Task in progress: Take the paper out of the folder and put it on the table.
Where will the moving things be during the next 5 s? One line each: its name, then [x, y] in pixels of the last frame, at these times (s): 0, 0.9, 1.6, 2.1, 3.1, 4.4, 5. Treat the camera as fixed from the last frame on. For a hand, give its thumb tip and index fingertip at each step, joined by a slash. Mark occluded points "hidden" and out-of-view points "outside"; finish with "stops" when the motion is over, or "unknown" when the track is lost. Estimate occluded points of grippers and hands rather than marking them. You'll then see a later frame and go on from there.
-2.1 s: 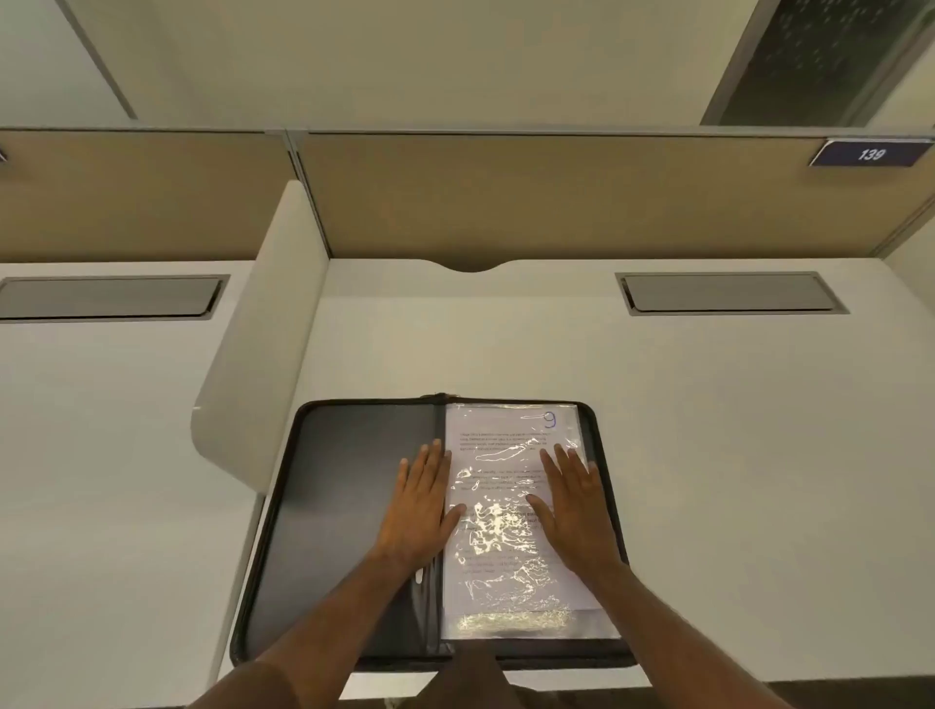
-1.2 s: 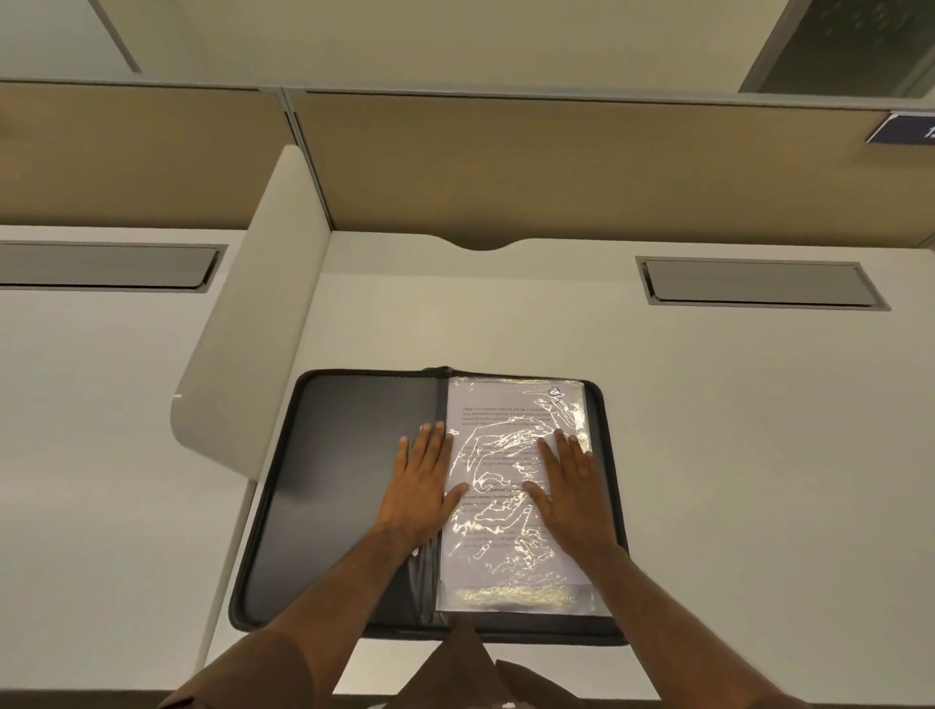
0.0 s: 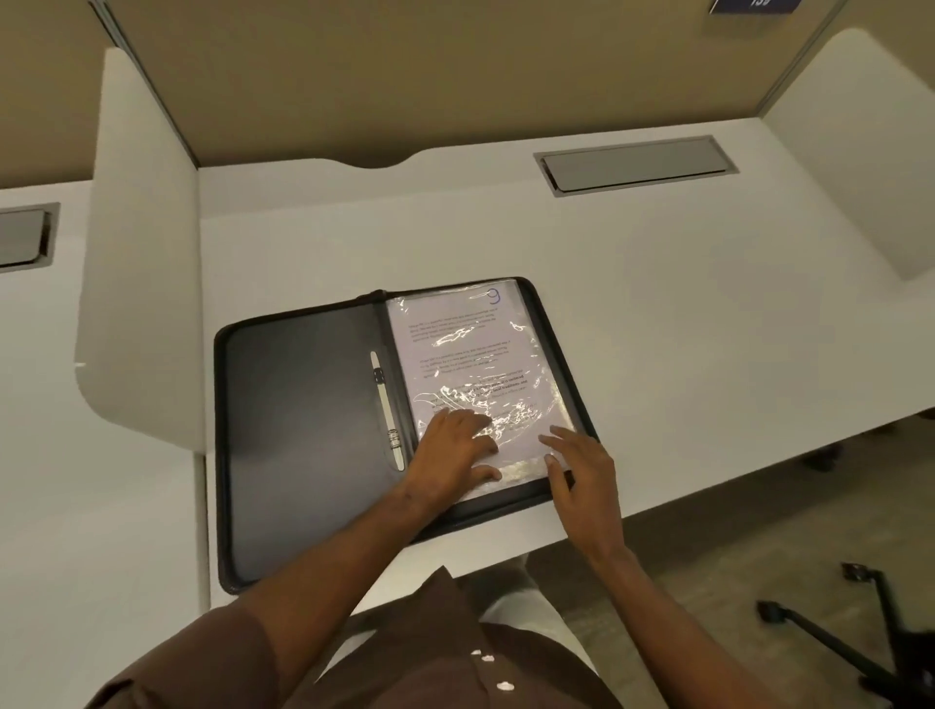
printed sheet numbered 9: [476, 377] [495, 410] [496, 415] [511, 460] [559, 532] [626, 304] [621, 309]
left hand: [495, 474]/[491, 448] [465, 430]/[445, 383] [468, 429]/[446, 383] [466, 430]/[446, 386] [463, 427]/[445, 387] [542, 473]/[527, 439] [525, 442]/[512, 439]
right hand: [546, 459]/[544, 435] [508, 546]/[512, 490] [578, 471]/[577, 481] [569, 527]/[574, 519] [655, 550]/[659, 542] [677, 342]/[684, 338] [591, 435]/[576, 432]

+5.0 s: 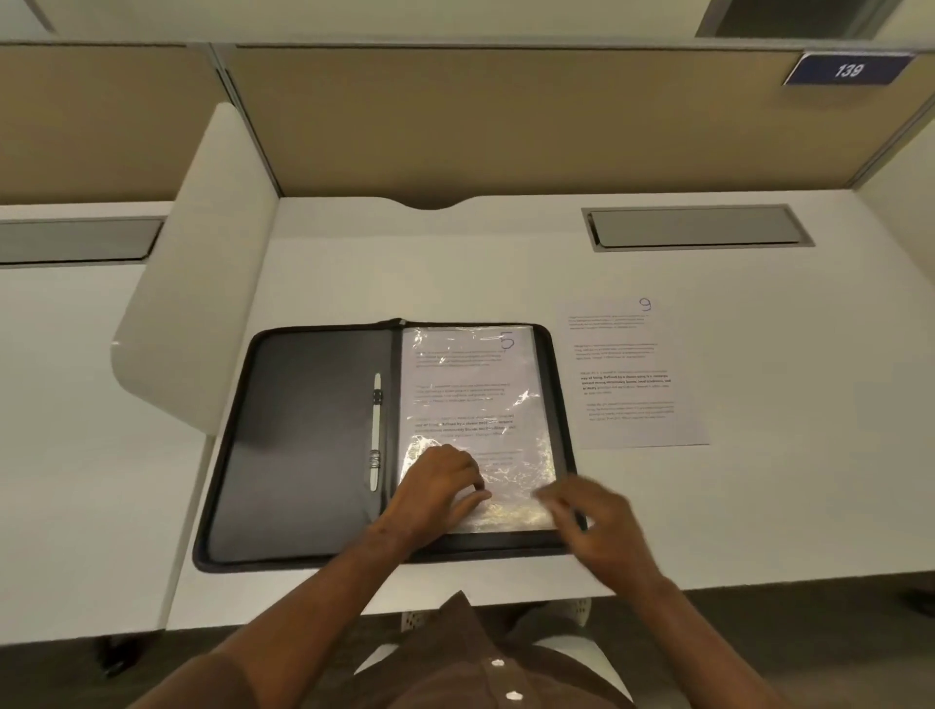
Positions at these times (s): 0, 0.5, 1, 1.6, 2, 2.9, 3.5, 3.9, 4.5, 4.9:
printed sheet numbered 5: [473, 417] [473, 417] [473, 417] [473, 417] [473, 417] [473, 417] [481, 457] [479, 454] [481, 514] [487, 513]
clear plastic sleeve: [475, 427] [478, 425] [354, 428] [311, 436] stops
left hand: [489, 490]/[481, 485] [479, 479]/[472, 477] [306, 485]/[314, 488] [336, 510]/[343, 529] [523, 481]/[500, 424] [502, 452]/[505, 426] [443, 441]/[427, 401] stops
right hand: [546, 497]/[536, 490] [440, 536]/[444, 487] [506, 498]/[498, 483] [485, 498]/[493, 467] [523, 486]/[538, 450] [456, 552]/[471, 505] [492, 604]/[481, 547] [513, 563]/[501, 532] [532, 595]/[530, 595] [548, 538]/[551, 554]

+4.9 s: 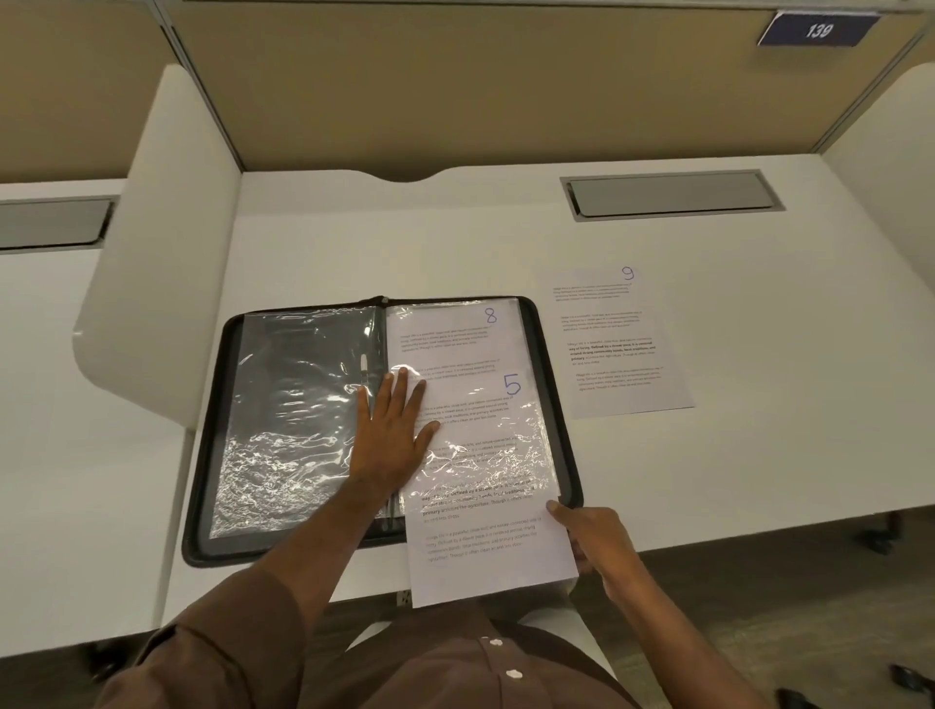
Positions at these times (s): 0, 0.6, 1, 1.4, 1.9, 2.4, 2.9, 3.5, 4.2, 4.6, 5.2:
printed sheet numbered 5: [485, 485] [475, 508] [466, 521] [469, 519] [492, 426] [568, 264] [623, 320] [632, 345] stops
clear plastic sleeve: [467, 403] [467, 403] [467, 403] [467, 403] [467, 403] [467, 403] [467, 403] [467, 403] [432, 398] [371, 412] [311, 426]
left hand: [433, 421]/[416, 380] [432, 417]/[417, 379] [432, 414]/[417, 380] [425, 412]/[418, 380] [429, 430]/[415, 382] [427, 420]/[417, 384] [460, 418]/[444, 388] [533, 440]/[500, 412] [394, 411]/[412, 409] [272, 429]/[337, 431] [233, 505]/[237, 519]
right hand: [548, 505]/[551, 520] [517, 493]/[516, 504] [500, 534]/[483, 529] [465, 482]/[462, 487] [566, 327]/[533, 340] [641, 307]/[639, 314] [675, 364]/[678, 366] [699, 385]/[708, 369] [527, 415]/[517, 398] [496, 425]/[487, 410] [487, 431]/[477, 417]

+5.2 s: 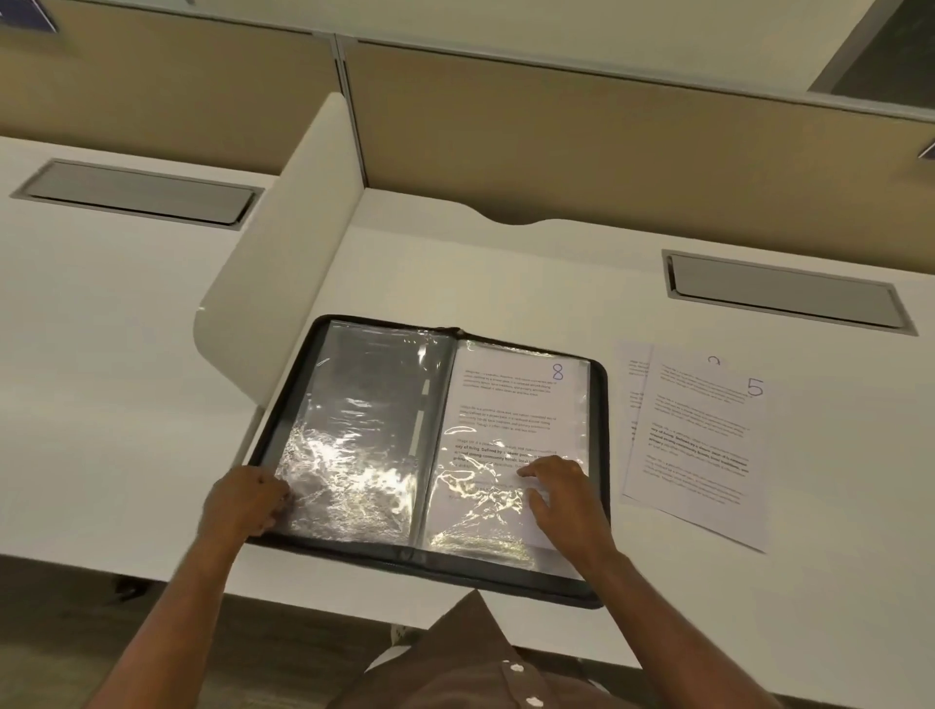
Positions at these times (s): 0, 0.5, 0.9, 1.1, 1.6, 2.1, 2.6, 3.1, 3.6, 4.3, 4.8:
printed sheet numbered 8: [511, 443] [511, 443] [511, 443] [511, 443] [511, 443] [516, 440] [510, 472] [505, 509] [502, 545] [502, 554] [488, 582]
left hand: [277, 490]/[277, 505] [467, 489]/[467, 477] [500, 536]/[505, 510] [505, 519]/[506, 508] [501, 501]/[501, 498] [503, 504]/[502, 492] [485, 483]/[481, 456] [470, 464]/[467, 442] [465, 486]/[466, 460] [465, 467]/[471, 447] [470, 457]/[472, 436]
right hand: [527, 491]/[521, 473] [538, 496]/[532, 475] [563, 512]/[558, 497] [549, 534]/[540, 516] [478, 588]/[477, 522] [466, 578]/[485, 510] [495, 598]/[495, 538] [482, 590]/[475, 582] [581, 568]/[590, 599] [542, 565]/[532, 549] [503, 588]/[500, 576]

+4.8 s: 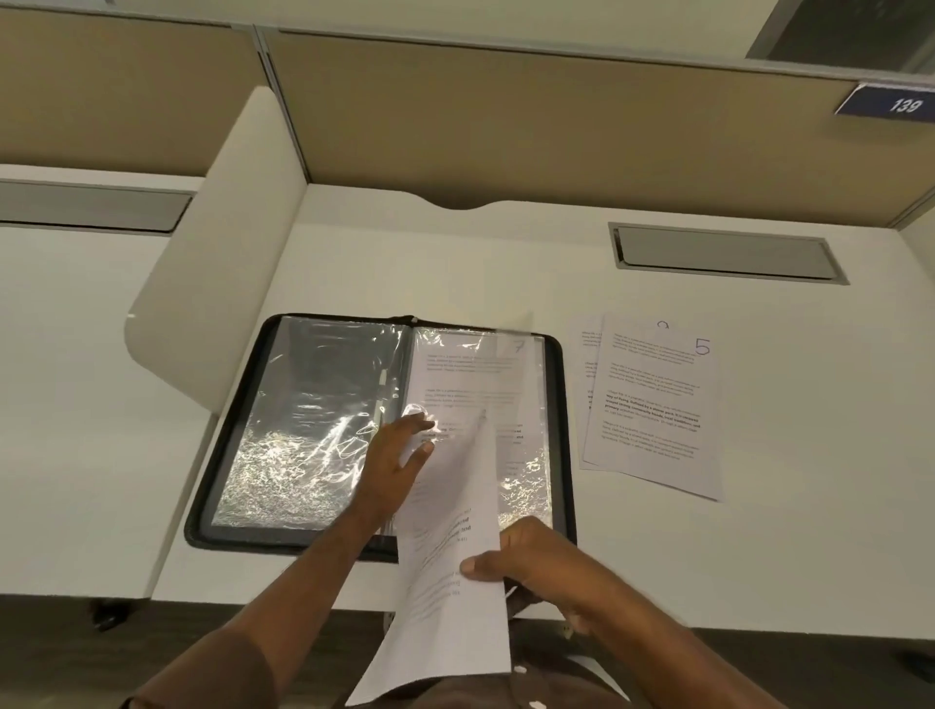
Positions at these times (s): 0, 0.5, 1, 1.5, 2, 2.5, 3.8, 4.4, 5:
printed sheet numbered 8: [446, 556] [408, 598] [500, 548] [667, 424] [689, 402] [678, 401] stops
printed sheet numbered 7: [475, 383] [475, 383] [475, 383] [475, 383] [475, 383] [475, 383] [475, 383] [475, 383] [419, 413]
clear plastic sleeve: [470, 424] [470, 424] [470, 424] [470, 424] [470, 424] [478, 435] [314, 423] stops
left hand: [428, 440]/[430, 420] [430, 442]/[435, 428] [440, 443]/[441, 439] [482, 452]/[480, 441] [541, 477]/[516, 445] [519, 441]/[512, 430] [454, 472]/[450, 431] [448, 488]/[460, 452] [451, 453]/[457, 424]
right hand: [458, 559]/[458, 548] [420, 576]/[412, 551] [565, 474]/[548, 476] [710, 437]/[699, 427] [728, 449]/[727, 437] [755, 439]/[769, 419] [502, 462]/[500, 445] [431, 556]/[432, 541] [419, 541]/[447, 491]

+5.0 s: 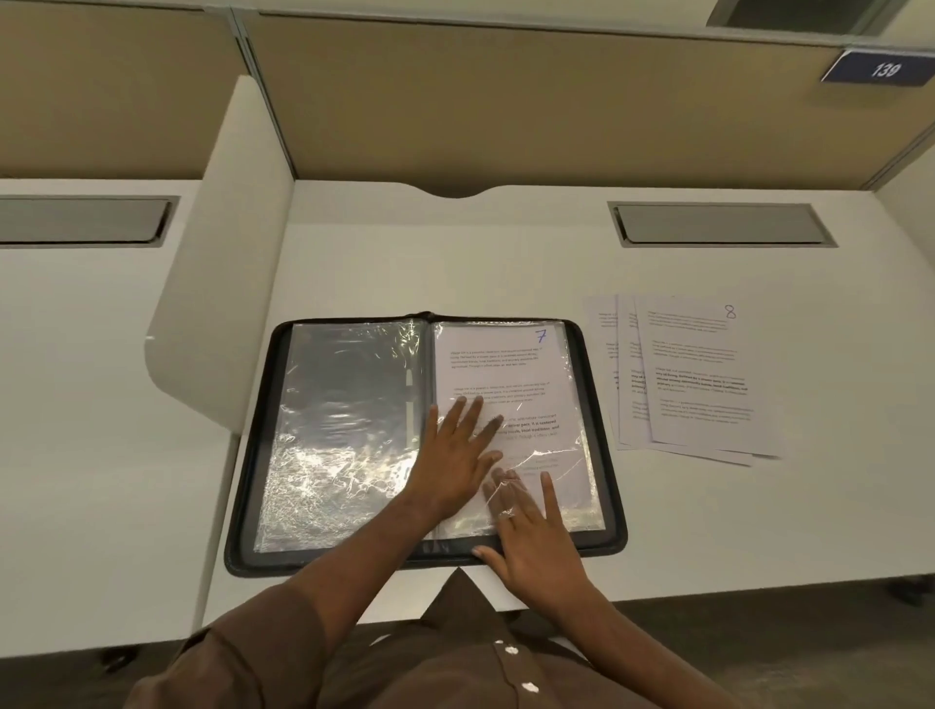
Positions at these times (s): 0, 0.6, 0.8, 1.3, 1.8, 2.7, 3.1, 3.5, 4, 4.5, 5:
printed sheet numbered 7: [510, 415] [516, 448] [516, 469] [514, 508] [516, 507] [531, 530] [613, 622] [719, 535] [700, 407] stops
clear plastic sleeve: [514, 425] [514, 425] [514, 425] [514, 425] [514, 425] [514, 425] [514, 425] [514, 425] [514, 425] [518, 430] [397, 421]
left hand: [496, 448]/[493, 419] [454, 429]/[437, 391] [455, 429]/[437, 392] [455, 431]/[437, 391] [454, 431]/[438, 391] [458, 429]/[437, 387] [456, 431]/[437, 387] [458, 431]/[438, 387] [559, 452]/[540, 413] [575, 472]/[561, 454] [362, 478]/[364, 474]
right hand: [474, 541]/[492, 487] [516, 542]/[504, 518] [503, 569]/[496, 551] [512, 555]/[510, 559] [578, 539]/[586, 553] [560, 572]/[549, 549] [637, 571]/[600, 555] [798, 490]/[744, 461] [743, 443]/[728, 429] [752, 431]/[763, 412] [607, 449]/[603, 424]

